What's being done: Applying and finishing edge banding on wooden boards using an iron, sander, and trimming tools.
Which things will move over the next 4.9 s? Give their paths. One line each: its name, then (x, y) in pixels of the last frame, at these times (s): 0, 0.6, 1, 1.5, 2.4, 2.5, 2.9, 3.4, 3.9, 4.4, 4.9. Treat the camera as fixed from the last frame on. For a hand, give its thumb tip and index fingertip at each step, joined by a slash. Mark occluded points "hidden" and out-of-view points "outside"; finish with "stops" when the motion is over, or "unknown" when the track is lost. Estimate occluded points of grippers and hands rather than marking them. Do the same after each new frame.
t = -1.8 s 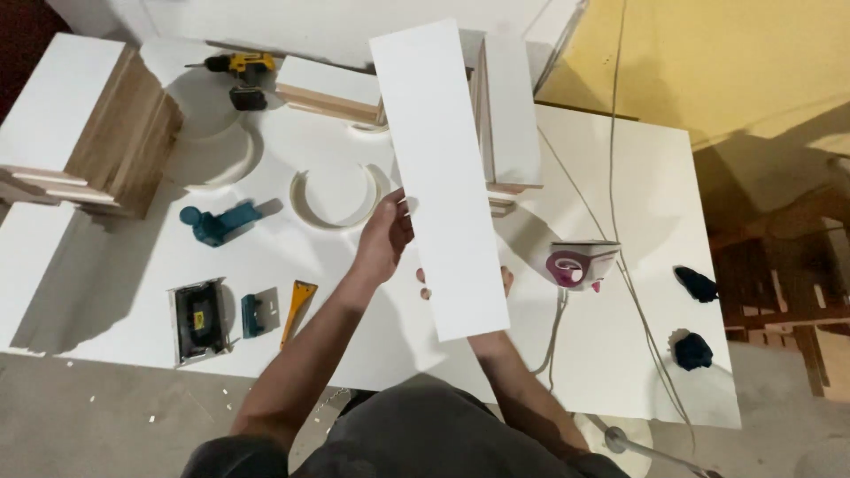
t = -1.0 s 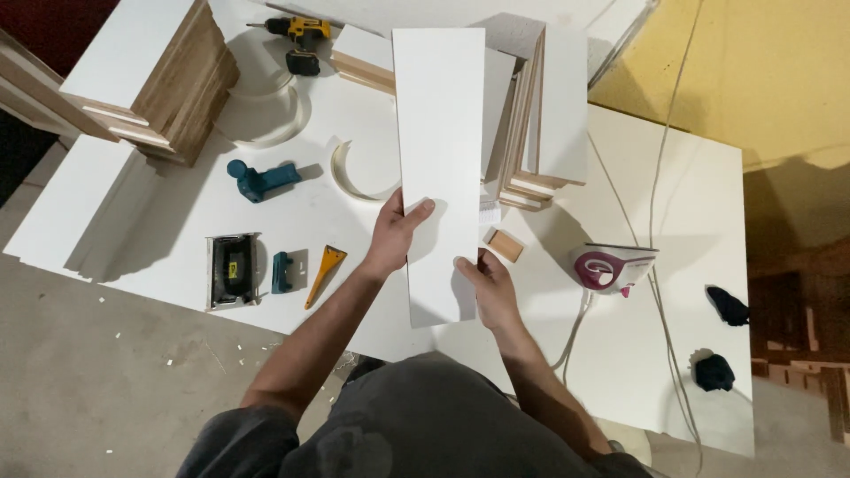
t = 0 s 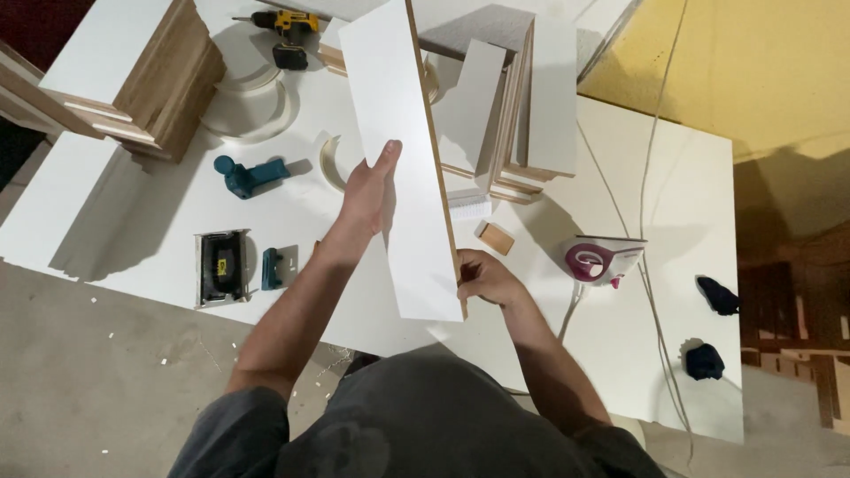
white laminated board: (405, 159) (425, 196) (360, 143) (386, 172) (409, 276) stops
white edge banding strip: hidden hidden hidden hidden hidden hidden hidden hidden (365, 182) (432, 310) (416, 287)
left hand: (388, 142)/(378, 157) (420, 175)/(420, 178) (337, 120)/(331, 138) (394, 192)/(386, 189) (338, 295)/(337, 274) (336, 294)/(335, 277) (334, 290)/(333, 272) (362, 195)/(362, 195) (381, 185)/(375, 184) (394, 314)/(395, 311) (325, 303)/(325, 298)
right hand: (455, 296)/(456, 280) (468, 37)/(466, 67) (424, 265)/(429, 253) (433, 252)/(445, 228) (437, 281)/(438, 271) (432, 279)/(435, 269) (432, 277)/(436, 273) (446, 310)/(450, 318) (458, 300)/(453, 306) (493, 298)/(496, 292) (512, 275)/(513, 276)

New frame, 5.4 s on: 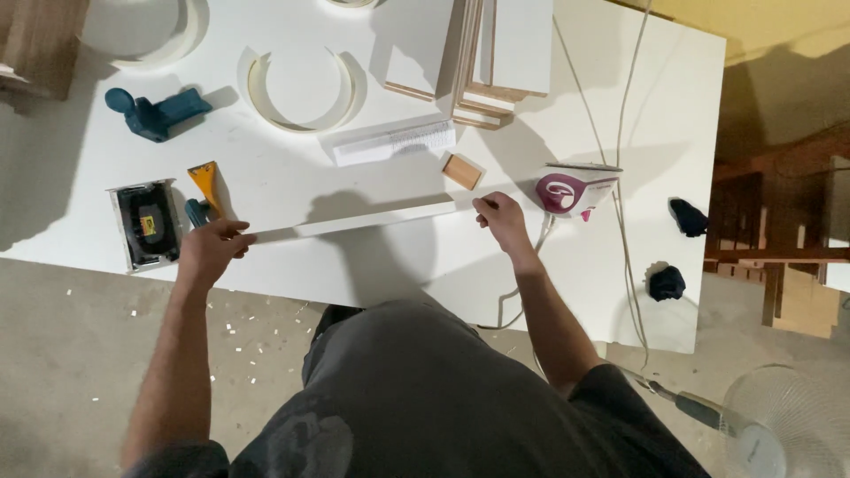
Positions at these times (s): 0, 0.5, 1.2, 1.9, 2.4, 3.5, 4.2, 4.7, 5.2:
folded printed paper: (393, 142) (393, 142) (393, 142) (393, 142) (407, 140) (413, 215) (404, 215) (410, 216) (422, 210)
left hand: (255, 240)/(246, 228) (247, 241)/(241, 234) (240, 240)/(235, 232) (276, 203)/(271, 195) (392, 150)/(407, 140) (395, 222)/(401, 220) (359, 224)/(369, 223) (386, 229)/(389, 222) (410, 217)/(411, 220)
right hand: (477, 203)/(479, 206) (465, 210)/(466, 204) (460, 208)/(461, 203) (459, 207)/(461, 203) (460, 207)/(461, 202) (469, 198)/(469, 197) (457, 213)/(457, 209) (453, 218)/(455, 208) (540, 218)/(559, 221)

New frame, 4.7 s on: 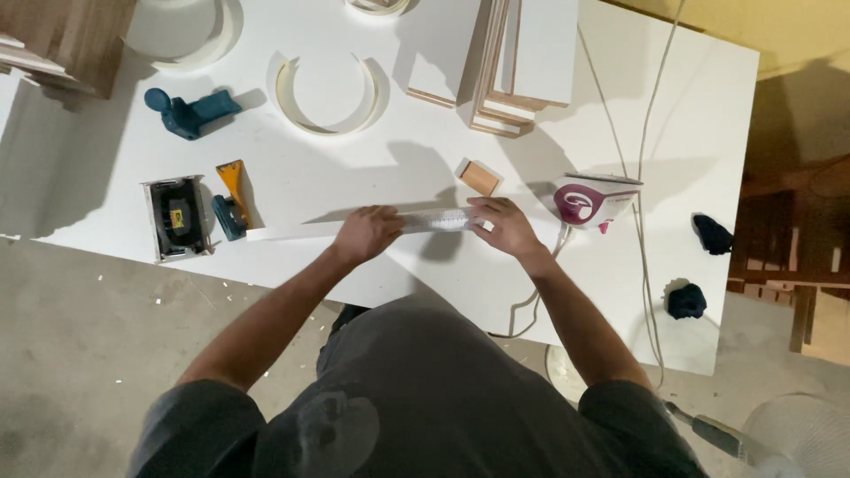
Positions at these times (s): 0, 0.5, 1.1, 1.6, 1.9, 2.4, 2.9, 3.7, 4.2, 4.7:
folded printed paper: (425, 220) (437, 215) (436, 217) (435, 219) (433, 219) (403, 223) stops
purple and white iron: (594, 202) (594, 202) (528, 208) (495, 213) (483, 214) (459, 216) (413, 219) (444, 221) (483, 223) (424, 227)
left hand: (401, 232)/(404, 226) (425, 222)/(426, 225) (426, 224)/(426, 224) (427, 225)/(427, 224) (425, 227)/(426, 225) (371, 231)/(374, 227) (321, 235)/(325, 232) stops
right hand: (468, 224)/(470, 215) (555, 228)/(575, 232) (529, 208)/(554, 208) (485, 208)/(511, 202) (473, 207)/(497, 201) (444, 214)/(472, 204) (400, 223)/(432, 208) (433, 224)/(459, 204) (469, 228)/(496, 207) (413, 233)/(439, 213)

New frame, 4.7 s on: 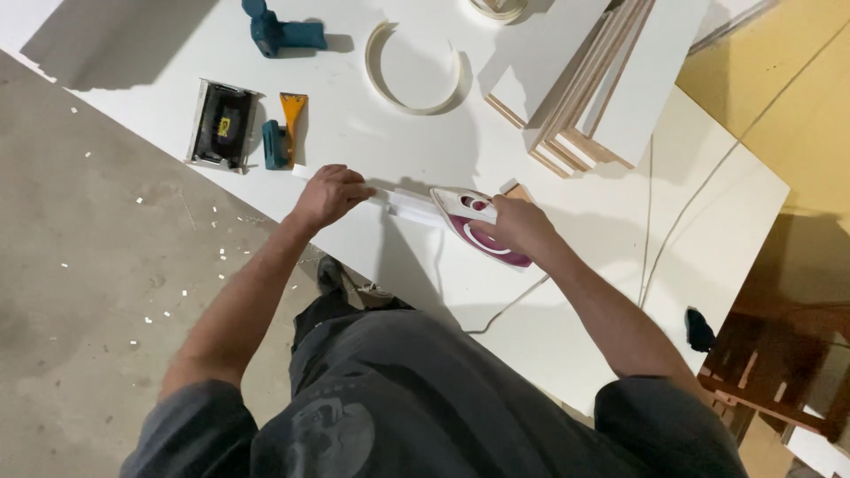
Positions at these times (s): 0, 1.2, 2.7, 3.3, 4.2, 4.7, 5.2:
folded printed paper: (425, 211) (374, 205) (323, 193) (346, 193) (320, 194) (342, 190) (320, 194)
purple and white iron: (481, 226) (390, 200) (288, 168) (358, 183) (284, 164) (350, 182) (299, 172)
left hand: (367, 197)/(371, 193) (345, 195)/(340, 196) (291, 188)/(292, 173) (299, 180)/(301, 168) stops
right hand: (469, 228)/(496, 218) (373, 195)/(409, 188) (272, 167)/(309, 155) (345, 180)/(382, 171) (267, 164)/(307, 154) (336, 181)/(371, 168) (281, 170)/(321, 160)

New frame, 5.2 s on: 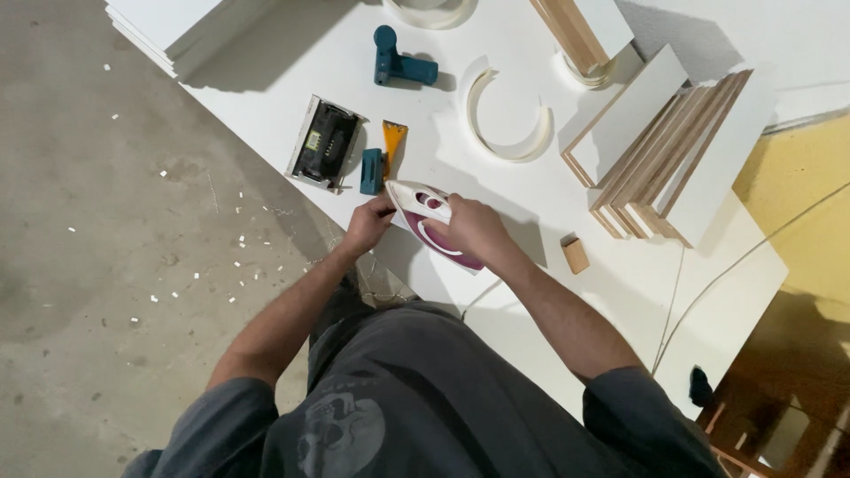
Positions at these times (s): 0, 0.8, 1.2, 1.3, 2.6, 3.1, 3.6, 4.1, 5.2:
folded printed paper: (402, 223) (413, 221) (430, 230) (435, 231) (538, 278) (536, 278) (527, 274) (530, 275) (471, 249)
purple and white iron: (434, 224) (459, 232) (481, 244) (489, 248) (614, 307) (629, 317) (606, 307) (616, 312) (529, 272)
left hand: (398, 214)/(402, 204) (399, 215)/(401, 205) (412, 225)/(409, 232) (421, 228)/(415, 233) (512, 263)/(497, 266) (510, 259)/(490, 262) (510, 259)/(492, 263) (508, 258)/(490, 263) (461, 247)/(452, 246)
right hand: (424, 223)/(452, 214) (449, 230)/(477, 223) (470, 242)/(496, 234) (479, 246)/(502, 238) (613, 307)/(626, 299) (629, 316)/(639, 306) (601, 309)/(613, 296) (613, 312)/(626, 301) (524, 269)/(542, 262)

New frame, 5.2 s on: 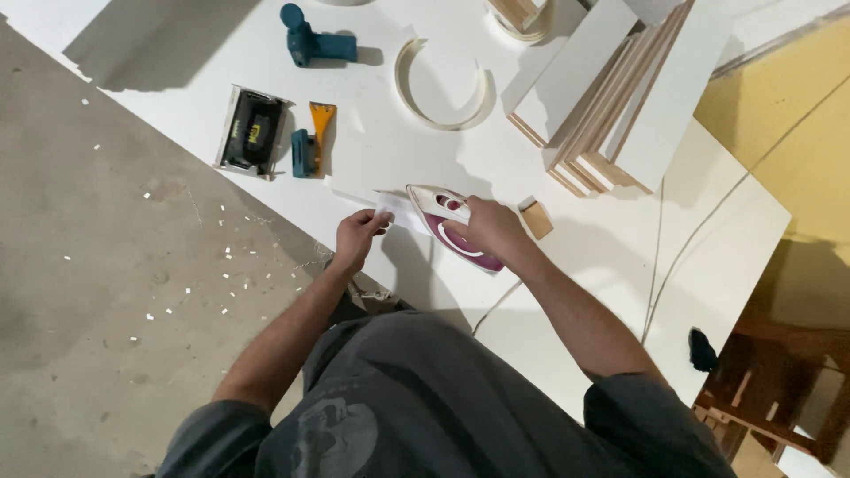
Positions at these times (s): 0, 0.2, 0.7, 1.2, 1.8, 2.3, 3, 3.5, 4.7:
folded printed paper: (405, 215) (385, 207) (341, 193) (327, 196) (348, 199) (428, 219) (516, 247) (618, 246) (589, 233)
purple and white iron: (454, 227) (426, 217) (371, 196) (327, 182) (385, 203) (519, 213) (603, 268) (698, 303) (641, 286)
left hand: (392, 213)/(386, 215) (368, 205)/(363, 208) (322, 190)/(319, 194) (307, 197)/(316, 194) (328, 195)/(329, 204) (385, 219)/(382, 222) (493, 241)/(481, 242) (607, 224)/(594, 217) (347, 213)/(314, 182)
right hand: (444, 223)/(470, 216) (419, 214)/(445, 206) (365, 195)/(398, 187) (318, 185)/(354, 177) (379, 203)/(411, 194) (508, 215)/(541, 221) (591, 265)/(613, 270) (660, 311)/(672, 324) (540, 225)/(554, 214)

